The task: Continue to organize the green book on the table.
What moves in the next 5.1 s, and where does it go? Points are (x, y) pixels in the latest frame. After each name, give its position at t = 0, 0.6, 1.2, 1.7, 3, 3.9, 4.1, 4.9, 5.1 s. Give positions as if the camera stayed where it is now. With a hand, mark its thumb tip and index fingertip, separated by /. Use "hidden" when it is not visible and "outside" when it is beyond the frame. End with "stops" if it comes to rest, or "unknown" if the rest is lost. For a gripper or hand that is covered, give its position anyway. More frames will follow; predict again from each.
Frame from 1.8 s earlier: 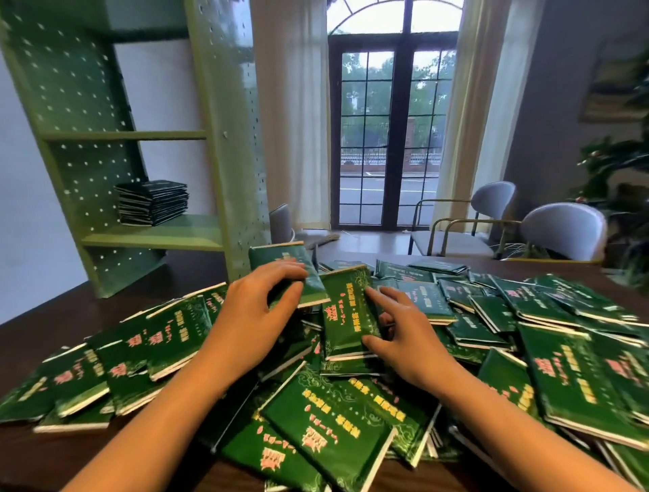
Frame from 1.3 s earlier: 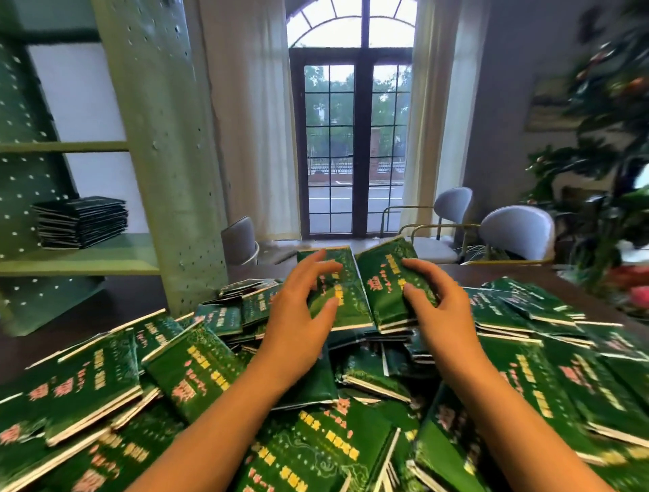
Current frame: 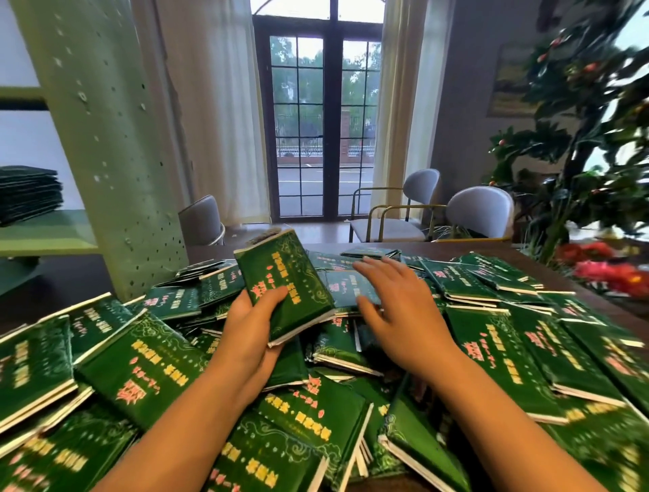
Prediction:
stack of green booklets: (284, 286) (281, 290) (295, 315) (249, 270) (273, 299) (334, 319) (332, 320) (325, 319) (308, 328)
green booklet: (284, 284) (281, 288) (295, 315) hidden hidden hidden hidden hidden hidden
green booklet: (348, 288) (343, 274) (310, 274) (246, 267) hidden hidden hidden hidden hidden
green booklet: hidden hidden hidden hidden (311, 282) (334, 316) (332, 317) (325, 316) hidden
green booklet: (502, 360) (502, 360) (502, 360) (502, 360) (502, 360) (502, 360) (495, 357) (385, 328) (338, 319)
left hand: (288, 286)/(293, 276) (280, 282)/(284, 277) (287, 279)/(314, 276) (247, 262)/(244, 254) (271, 260)/(296, 262) (338, 312)/(345, 307) (335, 312)/(342, 307) (330, 305)/(333, 297) (312, 293)/(331, 294)
right hand: (351, 289)/(349, 252) (359, 287)/(357, 281) (318, 302)/(315, 271) (319, 271)/(315, 241) (337, 284)/(338, 237) (440, 341)/(459, 296) (431, 348)/(452, 288) (349, 281)/(370, 243) (315, 270)/(336, 256)

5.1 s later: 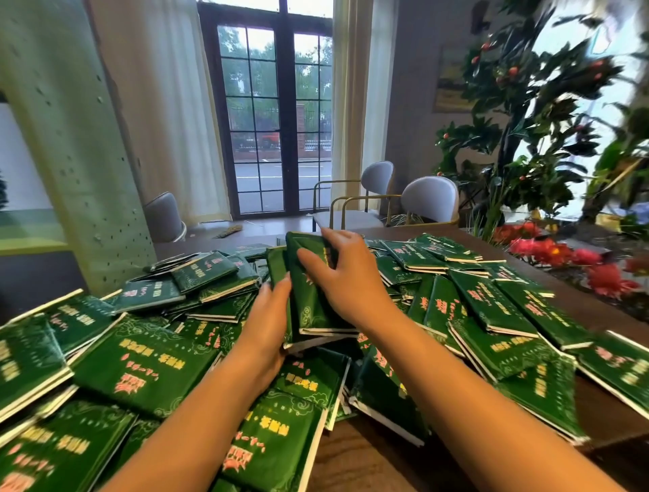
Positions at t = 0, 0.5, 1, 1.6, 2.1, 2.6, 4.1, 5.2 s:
stack of green booklets: (289, 302) (309, 292) (311, 291) (313, 293) (303, 292) (296, 295) (282, 279) (280, 275)
green booklet: (319, 284) (311, 292) (315, 294) (318, 295) (307, 292) (294, 292) hidden hidden
green booklet: (390, 394) (390, 394) (399, 391) (390, 381) (385, 308) (359, 283) (279, 274) hidden
green booklet: hidden hidden hidden hidden hidden hidden (347, 252) (280, 270)
left hand: (291, 271)/(307, 272) (308, 280)/(311, 275) (309, 280)/(313, 280) (313, 281)/(317, 278) (296, 277)/(307, 282) (298, 276)/(313, 282) (276, 261)/(273, 259) (271, 259)/(272, 260)
right hand: (294, 249)/(310, 238) (338, 266)/(332, 234) (391, 366)/(389, 292) (386, 345)/(379, 258) (370, 241)/(358, 232) (330, 225)/(318, 216) (381, 227)/(371, 253) (334, 256)/(314, 245)

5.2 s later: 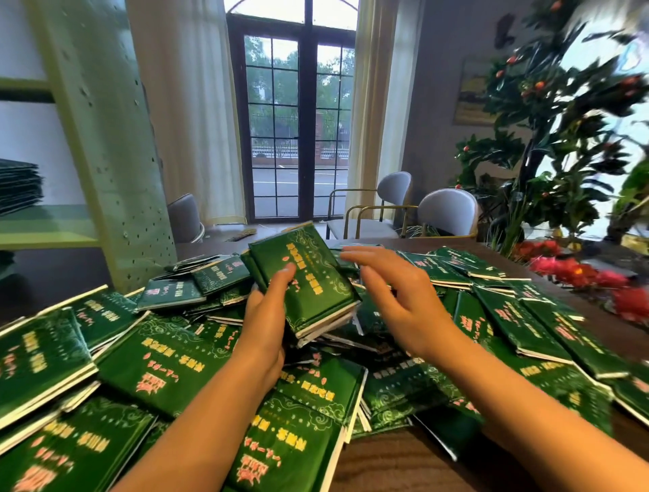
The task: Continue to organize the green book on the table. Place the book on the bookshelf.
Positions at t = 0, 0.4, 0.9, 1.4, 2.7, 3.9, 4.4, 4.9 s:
stack of green booklets: (302, 282) (287, 278) (288, 278) (297, 286) (267, 261) (295, 278) (325, 248) (235, 250)
green booklet: (302, 277) (287, 273) (288, 273) (299, 282) hidden hidden hidden hidden
green booklet: (373, 314) (378, 313) (376, 280) (360, 263) (268, 258) (297, 275) hidden hidden
green booklet: hidden (346, 321) (346, 321) hidden (346, 314) (377, 239) (337, 239) (229, 248)
left hand: (294, 266)/(294, 267) (277, 261)/(280, 261) (280, 260)/(282, 261) (300, 263)/(291, 261) (264, 250)/(253, 241) (297, 266)/(283, 254) (303, 210)/(308, 228) (246, 230)/(242, 216)
right hand: (361, 267)/(339, 254) (375, 336)/(374, 301) (382, 278)/(379, 283) (378, 229)/(360, 223) (342, 306)/(367, 276) (386, 247)/(387, 228) (347, 242)/(357, 193) (258, 246)/(263, 182)

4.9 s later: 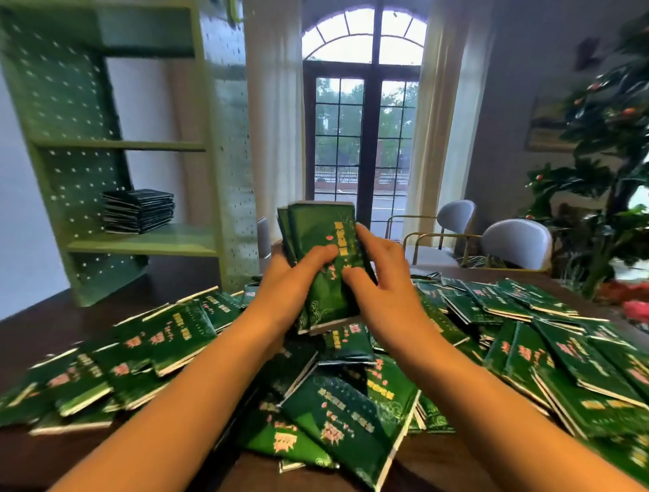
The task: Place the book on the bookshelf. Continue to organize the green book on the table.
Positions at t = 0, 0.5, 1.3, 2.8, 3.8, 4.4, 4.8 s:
stack of green booklets: (322, 266) (148, 303) outside outside (174, 203) (165, 213) (170, 216)
green booklet: (327, 264) (141, 302) outside outside hidden hidden hidden
left hand: (332, 252)/(327, 241) (160, 291)/(145, 262) outside outside (112, 234)/(133, 245) (108, 245)/(130, 243) (108, 243)/(130, 242)
right hand: (341, 264)/(346, 217) (120, 249)/(176, 243) outside outside (165, 183)/(177, 201) (156, 190)/(173, 206) (179, 183)/(194, 201)

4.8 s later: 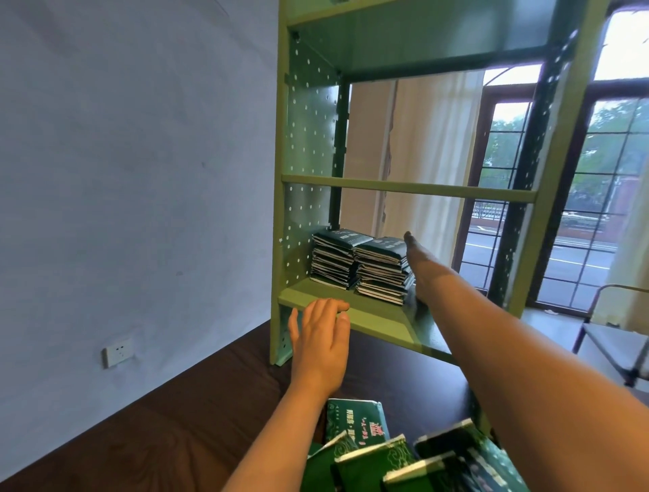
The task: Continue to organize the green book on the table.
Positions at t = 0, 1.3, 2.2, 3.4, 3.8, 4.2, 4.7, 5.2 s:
left hand: (339, 313)/(349, 306) outside outside unknown
right hand: (406, 231)/(409, 253) outside unknown

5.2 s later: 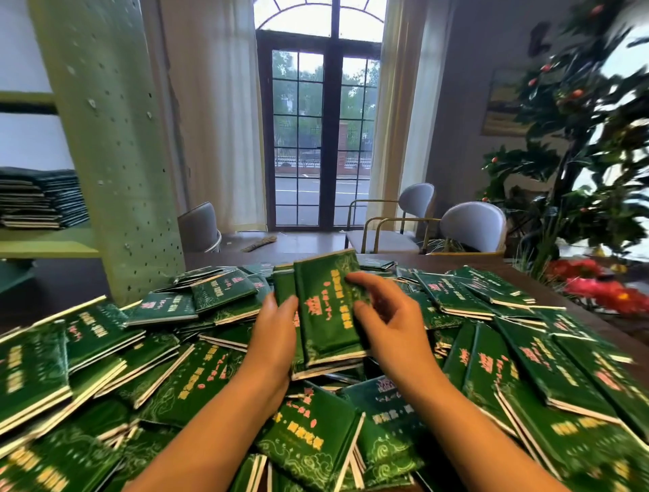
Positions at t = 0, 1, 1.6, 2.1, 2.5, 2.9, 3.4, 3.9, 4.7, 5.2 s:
stack of green booklets: (296, 320) (278, 295) (292, 298) (306, 302) (299, 289) (330, 272) (407, 339) (438, 383) (425, 388) (439, 415)
green booklet: (331, 306) (278, 293) (292, 296) hidden hidden hidden hidden hidden hidden hidden
green booklet: (336, 352) (332, 343) (373, 273) (311, 291) (299, 286) (330, 268) (409, 335) (440, 376) (427, 380) hidden
green booklet: (556, 367) (556, 367) (556, 367) (556, 367) (556, 367) (556, 367) (556, 367) (593, 385) (545, 363) (500, 429)
left hand: (296, 292)/(307, 285) (265, 275)/(264, 270) (279, 276)/(275, 267) (277, 274)/(280, 272) (307, 269)/(300, 264) (334, 253)/(333, 258) (407, 320)/(409, 325) (440, 358)/(439, 358) (426, 363)/(426, 369) (429, 332)/(456, 378)
right hand: (352, 303)/(338, 277) (321, 353)/(338, 279) (391, 278)/(394, 244) (324, 316)/(323, 272) (319, 298)/(308, 258) (374, 268)/(361, 231) (492, 343)/(487, 306) (519, 431)/(526, 341) (515, 370)/(502, 357) (469, 432)/(441, 386)

